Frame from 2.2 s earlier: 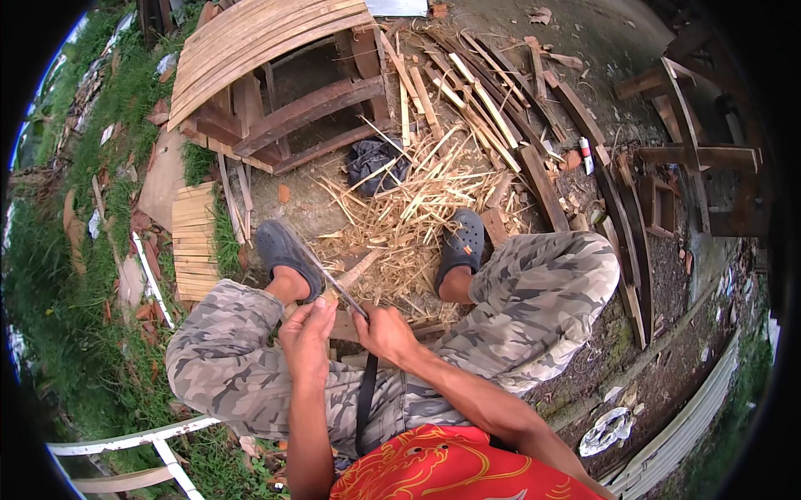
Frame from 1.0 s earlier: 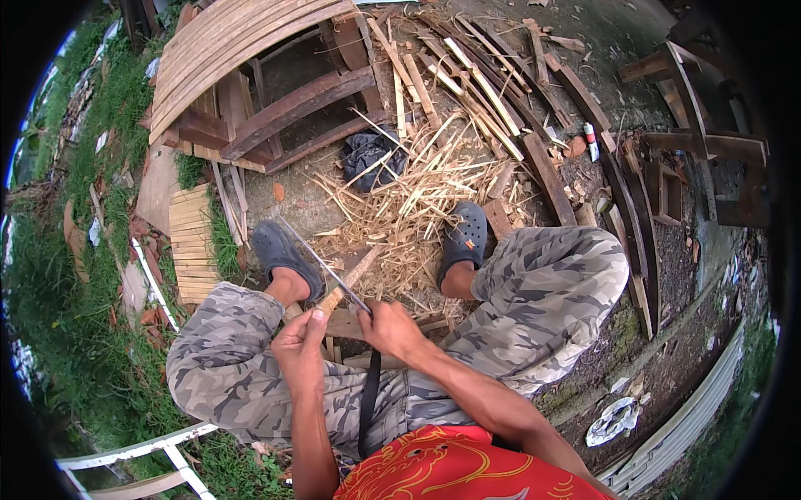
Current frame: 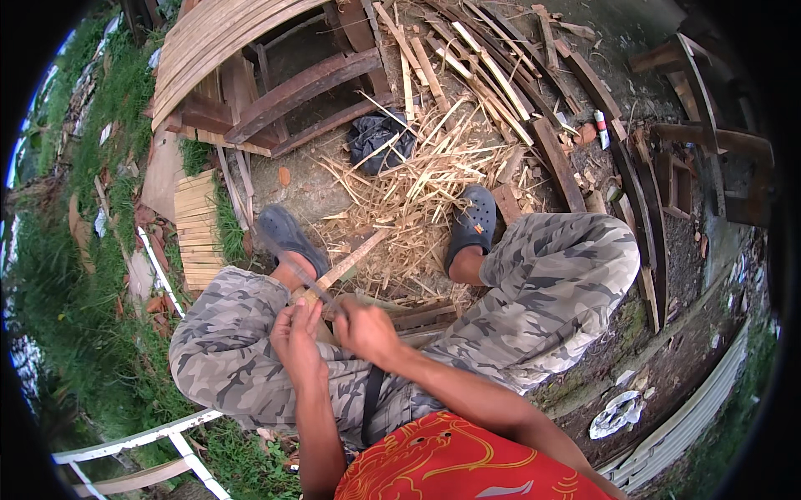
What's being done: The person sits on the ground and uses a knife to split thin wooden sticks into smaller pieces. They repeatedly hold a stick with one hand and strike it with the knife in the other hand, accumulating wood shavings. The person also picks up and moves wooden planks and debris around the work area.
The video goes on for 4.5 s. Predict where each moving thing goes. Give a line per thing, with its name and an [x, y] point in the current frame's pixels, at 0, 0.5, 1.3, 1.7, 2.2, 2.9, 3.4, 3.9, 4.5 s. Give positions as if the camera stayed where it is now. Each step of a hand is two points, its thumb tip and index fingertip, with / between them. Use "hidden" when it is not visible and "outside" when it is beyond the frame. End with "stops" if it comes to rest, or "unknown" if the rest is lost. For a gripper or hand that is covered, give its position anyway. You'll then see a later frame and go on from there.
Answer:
long knife: [304, 276] [310, 266] [333, 251] [373, 248] [394, 246] [382, 245] [337, 256] [367, 250] [377, 251]
thin tan bamboo slat: [343, 266] [347, 264] [337, 256] [332, 261] [338, 266] [323, 276] [329, 265] [324, 266] [319, 267]
left hand: [299, 302]/[306, 308] [305, 302]/[306, 303] [283, 287]/[285, 287] [277, 288]/[278, 287] [307, 303]/[301, 286] [298, 304]/[292, 293] [305, 303]/[302, 294] [297, 306]/[296, 296] [290, 302]/[285, 296]
right hand: [344, 310]/[350, 310] [354, 297]/[362, 301] [375, 278]/[378, 287] [385, 279]/[391, 280] [402, 273]/[408, 276] [391, 266]/[399, 273] [366, 279]/[378, 283] [380, 267]/[389, 278] [388, 273]/[396, 277]

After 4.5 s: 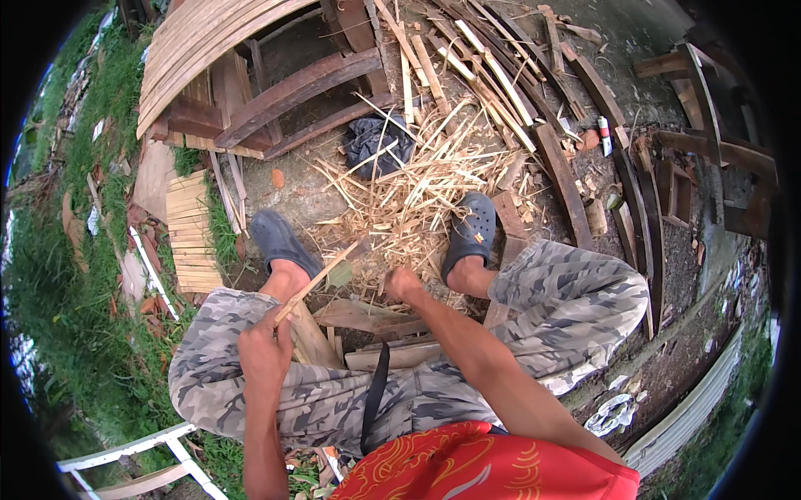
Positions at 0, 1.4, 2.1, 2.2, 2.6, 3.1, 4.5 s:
long knife: [373, 256] [374, 250] [361, 251] [371, 253] [373, 255] [275, 278] [323, 261]
left hand: [286, 318]/[280, 311] [294, 310]/[285, 305] [292, 309]/[286, 306] [291, 307]/[285, 304] [290, 302]/[285, 299] [293, 307]/[280, 305] [282, 307]/[275, 308]
right hand: [384, 279]/[392, 283] [394, 273]/[406, 276] [384, 275]/[393, 277] [388, 275]/[395, 274] [399, 277]/[401, 275] [330, 308]/[337, 307] [354, 286]/[364, 291]

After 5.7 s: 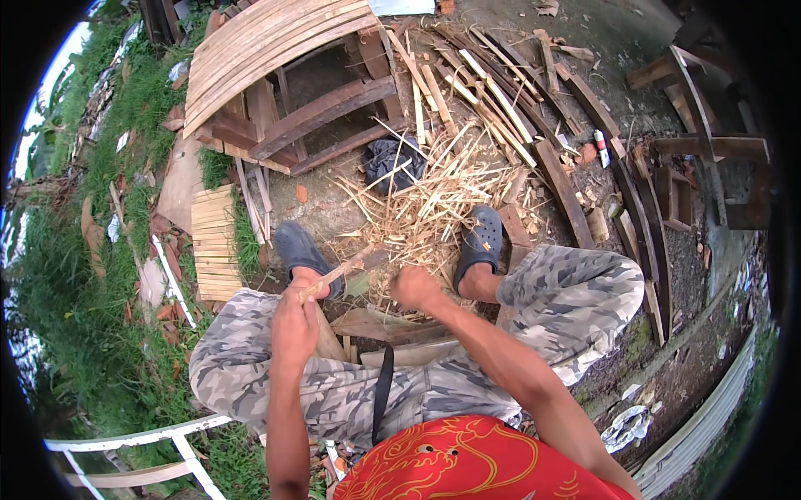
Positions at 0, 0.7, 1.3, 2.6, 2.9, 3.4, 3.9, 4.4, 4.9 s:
long knife: [376, 262] [304, 276] [314, 269] [365, 268] [349, 261] [388, 255] [371, 257] [377, 261] [373, 264]
left hand: [311, 297]/[304, 295] [329, 305]/[326, 297] [329, 306]/[325, 296] [319, 301]/[316, 295] [310, 291]/[307, 292] [305, 287]/[301, 286] [312, 307]/[310, 295] [307, 305]/[304, 300] [307, 304]/[304, 300]
right hand: [395, 286]/[402, 289] [355, 305]/[362, 309] [356, 305]/[361, 308] [387, 294]/[393, 295] [384, 287]/[391, 287] [411, 275]/[417, 276] [380, 282]/[388, 285] [389, 278]/[397, 285] [399, 286]/[404, 287]

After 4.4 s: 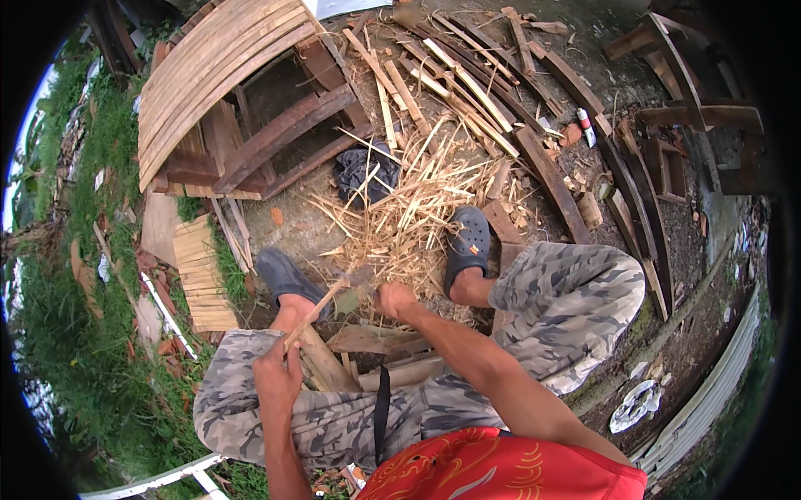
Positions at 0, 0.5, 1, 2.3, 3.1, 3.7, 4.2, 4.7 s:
long knife: [364, 280] [361, 282] [380, 275] [382, 274] [398, 265] [393, 179] [388, 173] [366, 201]
thin tan bamboo slat: [315, 310] [311, 315] [319, 309] [319, 306] [330, 320] [236, 342] [163, 65] [209, 22]
left hand: [295, 346]/[292, 339] [295, 344]/[292, 339] [303, 343]/[299, 332] [305, 346]/[300, 333] [336, 364]/[337, 345] [172, 318]/[181, 303] [95, 151]/[98, 147] [145, 83]/[149, 83]
right hand: [378, 297]/[387, 301] [390, 301]/[396, 301] [400, 292]/[407, 292] [399, 291]/[408, 289] [428, 280]/[441, 277] [446, 221]/[470, 223] [437, 218]/[460, 222] [407, 239]/[440, 240]

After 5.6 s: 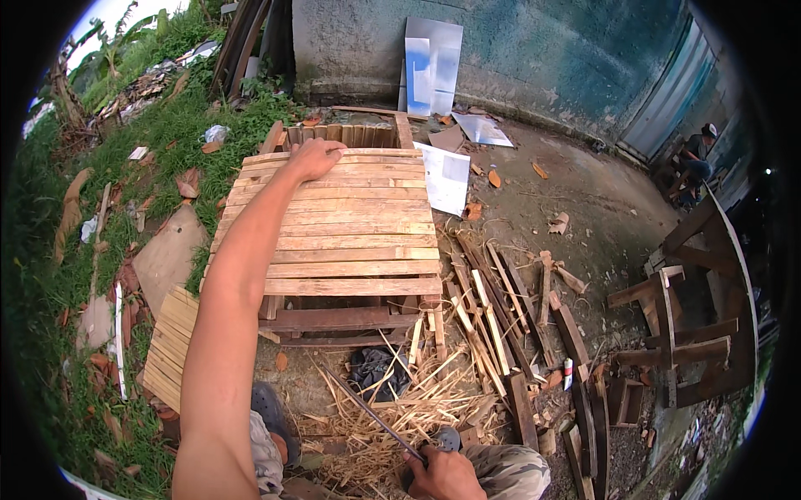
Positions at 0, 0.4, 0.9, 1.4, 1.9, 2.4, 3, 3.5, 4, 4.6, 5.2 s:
long knife: [378, 419] [376, 418] [376, 420] [365, 426] [389, 426] [495, 413] [531, 381] [535, 380] [533, 379] [537, 381] [545, 385]
narrow pale bamboo strip: [416, 336] [416, 336] [416, 336] [416, 336] [416, 336] [416, 336] [416, 336] [422, 304] [434, 324] [427, 329] [427, 329]
left hand: [340, 152]/[341, 148] [335, 152]/[338, 150] [307, 138]/[301, 129] [242, 166]/[234, 180] [202, 192]/[193, 187] [335, 349]/[317, 345] [416, 357]/[411, 353] [409, 350]/[404, 329] [431, 347]/[424, 342] [437, 362]/[436, 349] [479, 368]/[484, 366]
right hand: [409, 457]/[426, 463] [417, 460]/[428, 463] [412, 462]/[424, 464] [401, 464]/[418, 469] [412, 461]/[428, 464] [483, 447]/[501, 427] [536, 409]/[540, 398] [530, 414]/[541, 394] [535, 411]/[541, 398] [537, 410]/[547, 395] [542, 416]/[554, 397]

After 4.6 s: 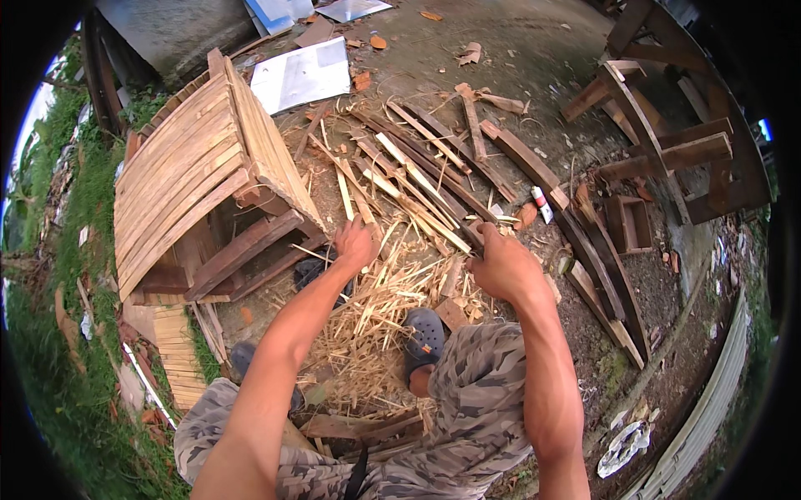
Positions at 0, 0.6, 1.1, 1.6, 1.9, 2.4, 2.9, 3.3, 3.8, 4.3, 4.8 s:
long knife: [466, 225] [481, 227] [517, 213] [498, 204] [468, 210] [405, 288] [282, 397] [292, 390] [279, 383] [299, 377] [292, 390]
wide pale bamboo strip: [419, 210] [413, 211] [423, 199] [314, 294] [290, 389] [289, 411] [291, 410] [287, 414] [288, 411] stops
left hand: [376, 245]/[371, 231] [432, 232]/[438, 227] [439, 217]/[437, 211] [290, 281]/[290, 289] [275, 390]/[280, 399] [269, 415]/[280, 412] [276, 420]/[290, 425] [279, 422]/[292, 427] [279, 419]/[292, 425] [276, 423]/[289, 426] [276, 421]/[289, 417]
right hand: [479, 262]/[489, 238] [490, 267]/[501, 238] [511, 238]/[530, 213] [497, 233]/[515, 207] [474, 244]/[486, 208] [417, 316]/[421, 303] [318, 420]/[329, 415] [329, 413]/[338, 410] [321, 408]/[332, 405] [326, 400]/[337, 398] [325, 412]/[333, 411]

